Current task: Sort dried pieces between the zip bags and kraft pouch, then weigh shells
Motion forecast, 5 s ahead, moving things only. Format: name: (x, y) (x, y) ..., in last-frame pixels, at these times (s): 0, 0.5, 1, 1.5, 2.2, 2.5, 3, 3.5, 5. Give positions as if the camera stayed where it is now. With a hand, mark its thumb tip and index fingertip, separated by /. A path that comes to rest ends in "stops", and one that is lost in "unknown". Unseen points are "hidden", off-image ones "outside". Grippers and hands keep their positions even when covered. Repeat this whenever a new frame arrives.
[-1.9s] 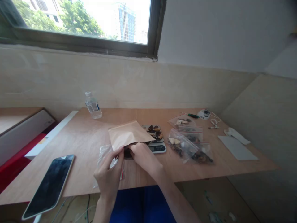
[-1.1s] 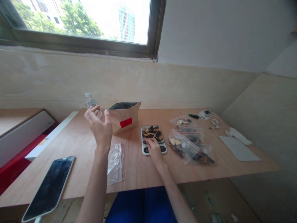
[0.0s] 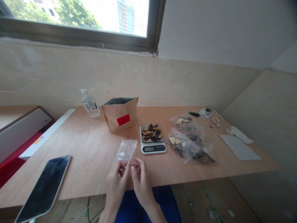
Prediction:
clear zip bag with red seal: (124, 155) (133, 163) (121, 163) (124, 156) (130, 153) (132, 155) (138, 159) (132, 156) (136, 158)
left hand: (129, 164)/(128, 166) (126, 166)/(125, 166) (116, 166)/(112, 167) (115, 157)/(116, 152) (124, 145)/(126, 149) (126, 145)/(128, 151) (133, 143)/(136, 143) (124, 144)/(127, 142) (129, 145)/(132, 142)
right hand: (133, 168)/(134, 159) (146, 158)/(141, 160) (145, 156)/(140, 155) (155, 148)/(154, 142) (156, 136)/(156, 132) (158, 135)/(156, 133) (140, 138)/(137, 138) (141, 135)/(136, 132) (133, 140)/(130, 143)

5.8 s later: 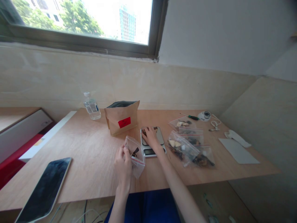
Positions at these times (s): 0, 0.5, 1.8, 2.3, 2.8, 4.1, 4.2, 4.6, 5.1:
clear zip bag with red seal: (135, 157) (135, 157) (135, 159) (136, 159) (133, 153) (144, 159) stops
brown dried pieces: (148, 131) (148, 130) (135, 155) (137, 155) (133, 153) hidden hidden hidden hidden
left hand: (126, 148)/(129, 147) (126, 148)/(130, 146) (125, 149)/(128, 146) (126, 148)/(130, 146) (121, 151)/(127, 149) (127, 151)/(130, 150) stops
right hand: (142, 133)/(142, 130) (144, 127)/(145, 127) (154, 129)/(152, 130) (134, 134)/(133, 136) (134, 157)/(139, 141) (162, 150)/(156, 150) stops

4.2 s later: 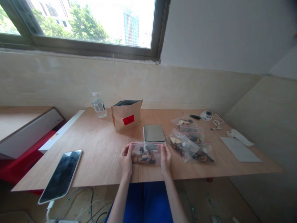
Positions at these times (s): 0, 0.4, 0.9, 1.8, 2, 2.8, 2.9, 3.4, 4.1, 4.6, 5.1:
clear zip bag with red seal: (146, 154) (146, 154) (146, 154) (143, 156) (143, 157) (142, 158) (141, 156) (142, 156) (161, 148) (183, 145) (182, 139)
left hand: (131, 145)/(133, 145) (133, 146)/(134, 144) (133, 146)/(133, 146) (136, 151)/(136, 150) (137, 151)/(138, 151) (137, 152)/(139, 152) (136, 152)/(138, 152) (132, 150)/(133, 152) (110, 149)/(110, 145) (82, 157)/(56, 161) (78, 162)/(59, 166)
right hand: (163, 145)/(158, 146) (163, 145)/(158, 146) (162, 146)/(158, 147) (144, 149)/(142, 143) (142, 150)/(141, 153) (142, 151)/(141, 153) (144, 151)/(143, 154) (152, 151)/(147, 154) (179, 146)/(174, 145) (191, 149)/(199, 141) (185, 144)/(186, 141)

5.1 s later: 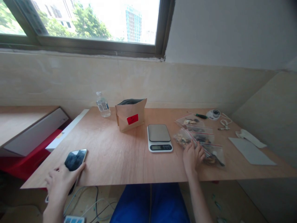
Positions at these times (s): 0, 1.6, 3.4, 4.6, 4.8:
kraft paper pouch with red label: (131, 115) (131, 115) (132, 113) (133, 130) (133, 130)
clear zip bag with red seal: (188, 139) (187, 139) (191, 152) (143, 152) (140, 156)
smartphone: (70, 170) hidden (83, 169) stops
right hand: (191, 145)/(193, 141) (190, 147)/(196, 141) (195, 154)/(198, 154) (149, 155)/(145, 158) (147, 156)/(144, 158)

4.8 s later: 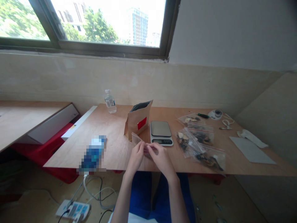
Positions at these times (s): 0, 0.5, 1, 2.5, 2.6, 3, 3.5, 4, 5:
clear zip bag with red seal: (142, 146) (143, 146) (144, 147) (141, 137) (142, 137) (144, 138) (145, 138) (145, 141) (143, 140)
right hand: (149, 146)/(145, 148) (150, 144)/(147, 147) (149, 146)/(147, 149) (147, 137)/(139, 133) (145, 138)/(136, 131) (141, 141)/(137, 138) (147, 138)/(140, 138) (146, 138)/(139, 138) (140, 106)/(136, 106)

